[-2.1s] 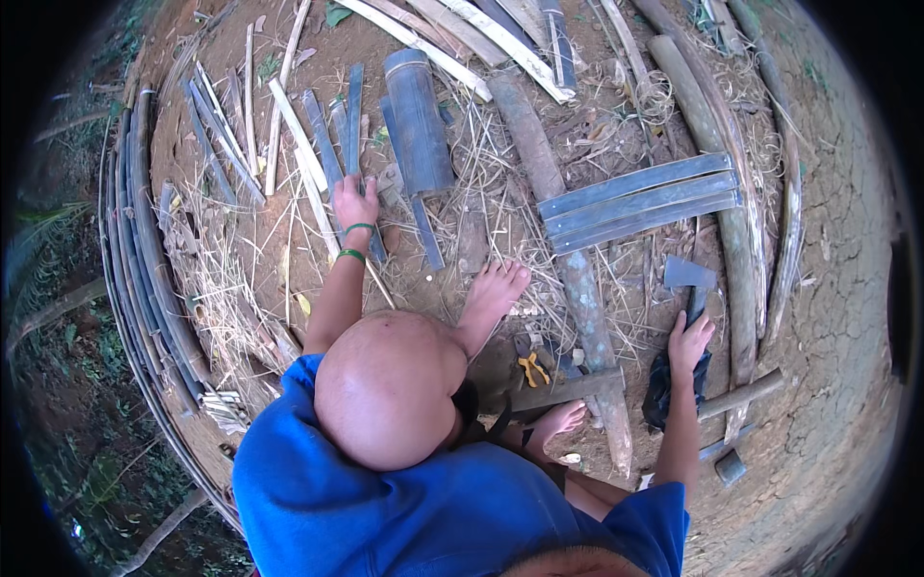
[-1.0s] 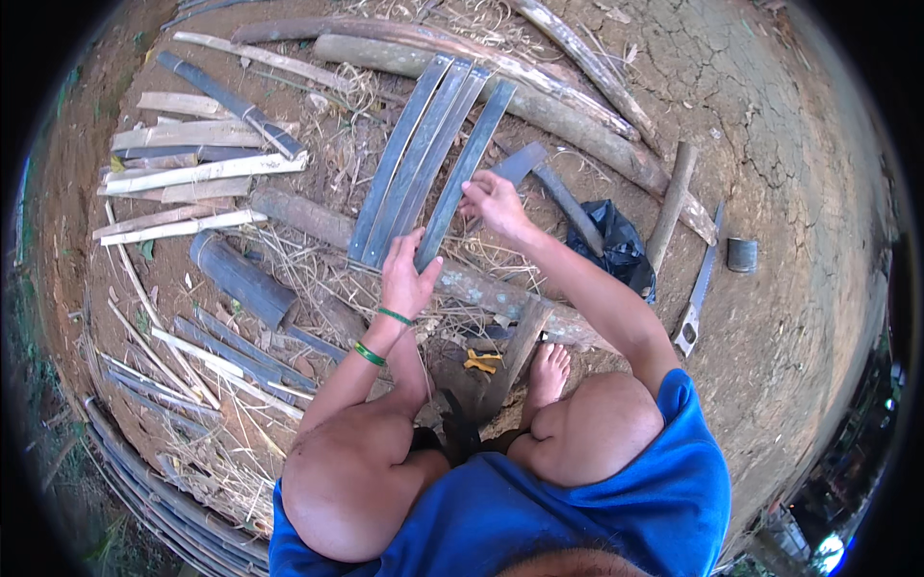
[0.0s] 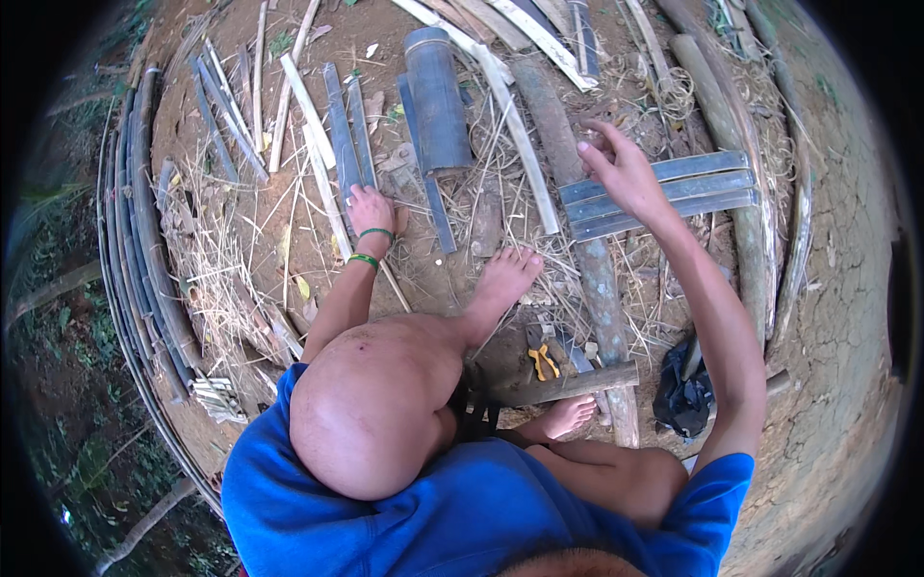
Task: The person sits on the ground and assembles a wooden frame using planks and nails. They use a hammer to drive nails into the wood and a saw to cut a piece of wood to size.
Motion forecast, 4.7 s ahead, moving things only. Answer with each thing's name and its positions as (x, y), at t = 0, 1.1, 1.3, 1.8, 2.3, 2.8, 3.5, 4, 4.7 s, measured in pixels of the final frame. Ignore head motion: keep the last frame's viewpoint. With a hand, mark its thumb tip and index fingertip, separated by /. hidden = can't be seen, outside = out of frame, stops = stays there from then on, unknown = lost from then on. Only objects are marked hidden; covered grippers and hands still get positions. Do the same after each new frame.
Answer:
dark blue-green bamboo slat: (344, 141) (682, 230) (668, 230) stops
left hand: (383, 196)/(368, 196) (577, 272)/(593, 249) (559, 271)/(563, 253) (572, 248)/(569, 249) (570, 248)/(567, 249) (569, 246)/(562, 249) (566, 242)/(562, 243) (565, 240)/(560, 245) (570, 246)/(567, 247)
right hand: (581, 147)/(582, 128) (670, 233)/(668, 230) (672, 237)/(672, 233) (677, 232)/(673, 228) (676, 233)/(671, 229) (675, 231)/(669, 231) (675, 229)/(669, 229) (687, 425)/(679, 422) (674, 380)/(674, 391)

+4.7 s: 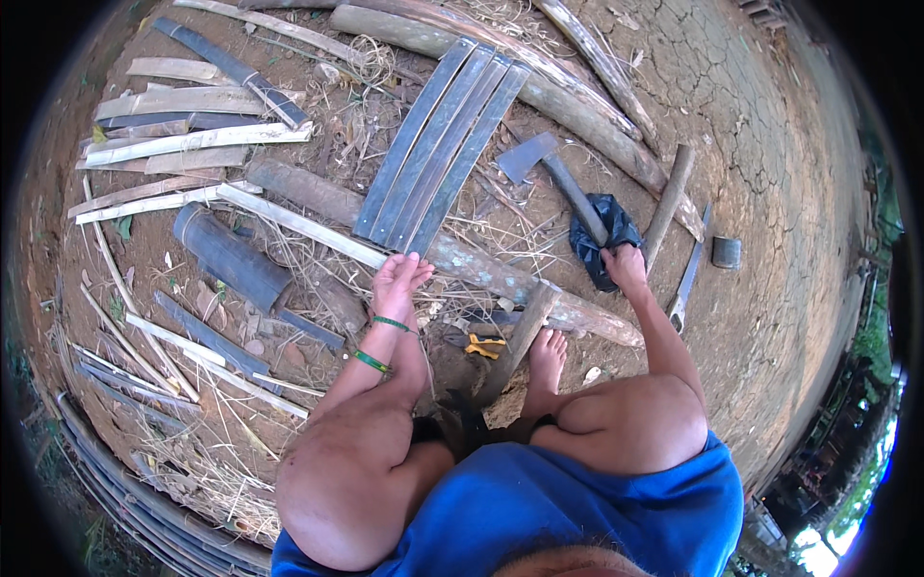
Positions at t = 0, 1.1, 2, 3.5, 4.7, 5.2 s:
left hand: (413, 255)/(413, 257) (460, 236)/(453, 206) (467, 222)/(457, 196) (416, 251)/(413, 255) stops
right hand: (602, 250)/(612, 257) (600, 252)/(617, 249) (605, 256)/(612, 254) (454, 184)/(456, 185) (433, 236)/(433, 229) (434, 241)/(434, 235)

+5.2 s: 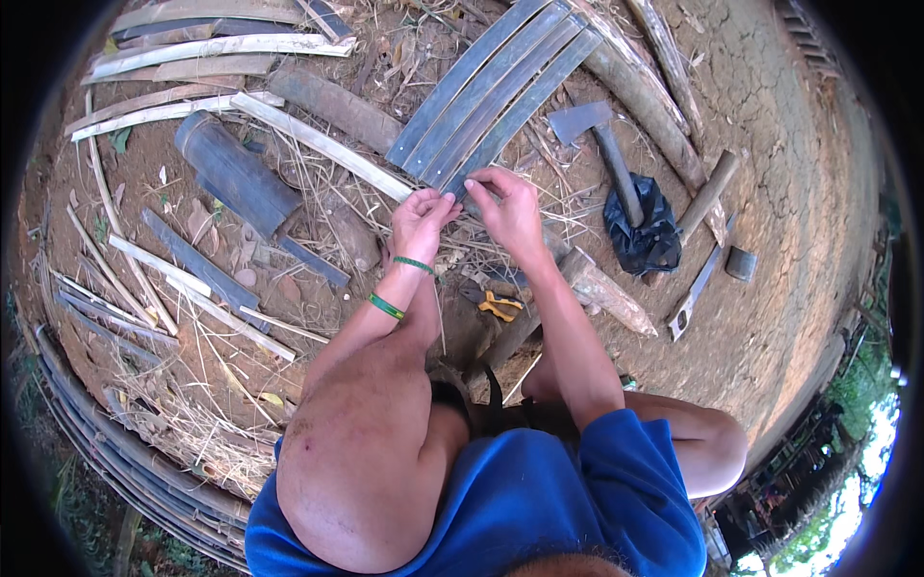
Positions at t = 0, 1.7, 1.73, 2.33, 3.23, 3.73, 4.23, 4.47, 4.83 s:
left hand: (448, 194)/(442, 192) (456, 187)/(455, 177) (455, 187)/(455, 177) (434, 191)/(429, 169) (435, 185)/(433, 167) (438, 181)/(440, 166) (454, 193)/(457, 177) (454, 191)/(454, 181) (453, 190)/(453, 186)

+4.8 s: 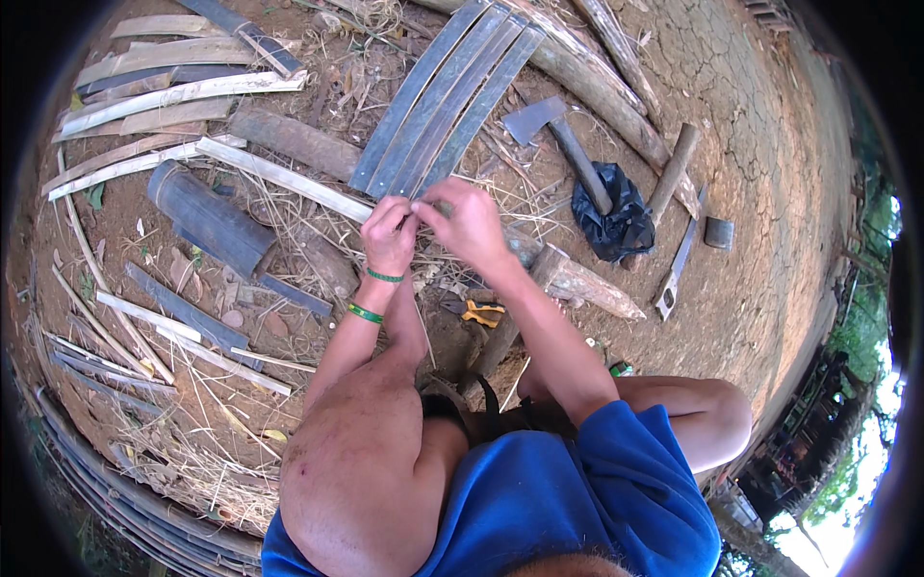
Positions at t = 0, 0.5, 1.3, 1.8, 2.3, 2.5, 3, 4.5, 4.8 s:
small axe with dark handle: (562, 134) (559, 127) (454, 236) (457, 237) (466, 231) (456, 231) (486, 217) (467, 209) (467, 219)
left hand: (418, 207)/(417, 203) (425, 205)/(419, 201) (421, 209)/(415, 208) (425, 208)/(419, 206) (425, 207)/(419, 206) (426, 206)/(421, 204) (426, 203)/(419, 197) (444, 159)/(429, 74) (446, 159)/(433, 73)
right hand: (430, 197)/(436, 192) (567, 149)/(581, 128) (459, 258)/(468, 226) (461, 255)/(473, 224) (464, 255)/(476, 225) (462, 251)/(473, 223) (478, 237)/(488, 219) (463, 242)/(472, 218) (465, 244)/(477, 226)

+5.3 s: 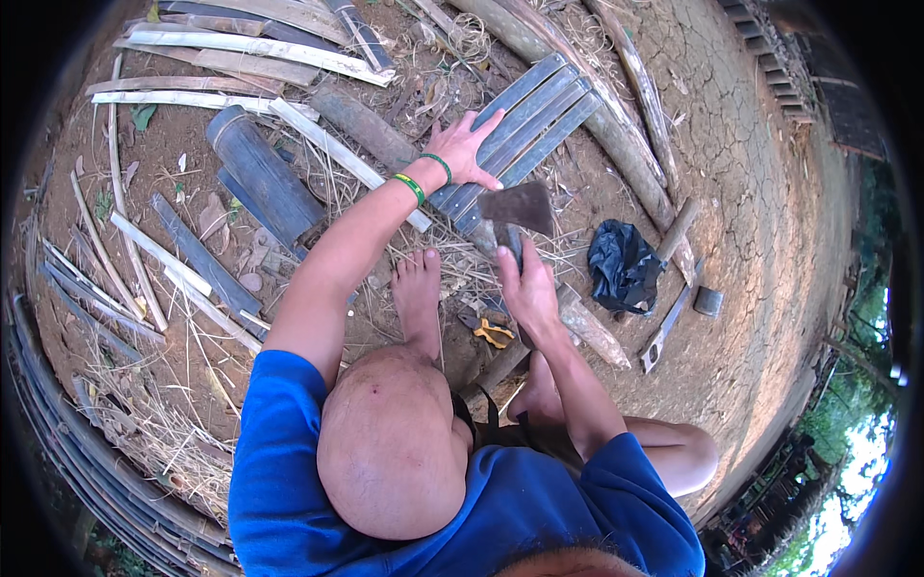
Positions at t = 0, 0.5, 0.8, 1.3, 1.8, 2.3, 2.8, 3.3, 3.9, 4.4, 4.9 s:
small axe with dark handle: (514, 224) (524, 250) (519, 240) (493, 237) (510, 221) (594, 183) (586, 192) stops
black plastic bag: (624, 267) (624, 267) (624, 267) (624, 267) (624, 267) (624, 267) (624, 267) (605, 260) (604, 267) (652, 242) (652, 242)
right hand: (504, 254)/(513, 241) (501, 258)/(514, 242) (500, 257)/(514, 239) (498, 259)/(512, 244) (504, 240)/(517, 235) (584, 209)/(604, 200) (653, 293)/(650, 296) (606, 281)/(607, 285) (608, 299)/(605, 292) (630, 190)/(629, 188) (596, 102)/(598, 98)

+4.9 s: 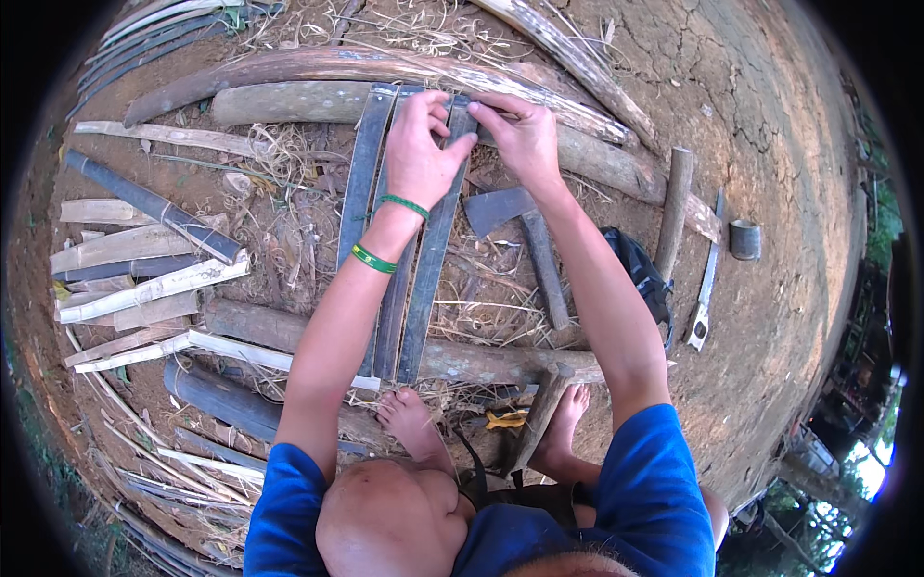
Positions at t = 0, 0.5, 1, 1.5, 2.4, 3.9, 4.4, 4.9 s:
small axe with dark handle: (531, 231) (531, 231) (531, 231) (531, 231) (531, 231) (519, 144) (503, 112) (523, 117)
left hand: (467, 134)/(441, 96) (443, 103)/(449, 86) (411, 87)/(411, 70) (460, 112)/(459, 92) (472, 110)/(468, 101) (471, 115)/(469, 108) (466, 116)/(463, 110) (465, 119)/(455, 104)
right hand: (474, 106)/(475, 95) (476, 107)/(476, 93) (479, 107)/(478, 96) (473, 113)/(483, 77) (480, 117)/(495, 77) (511, 189)/(534, 158) (493, 165)/(519, 131) (516, 168)/(542, 141)

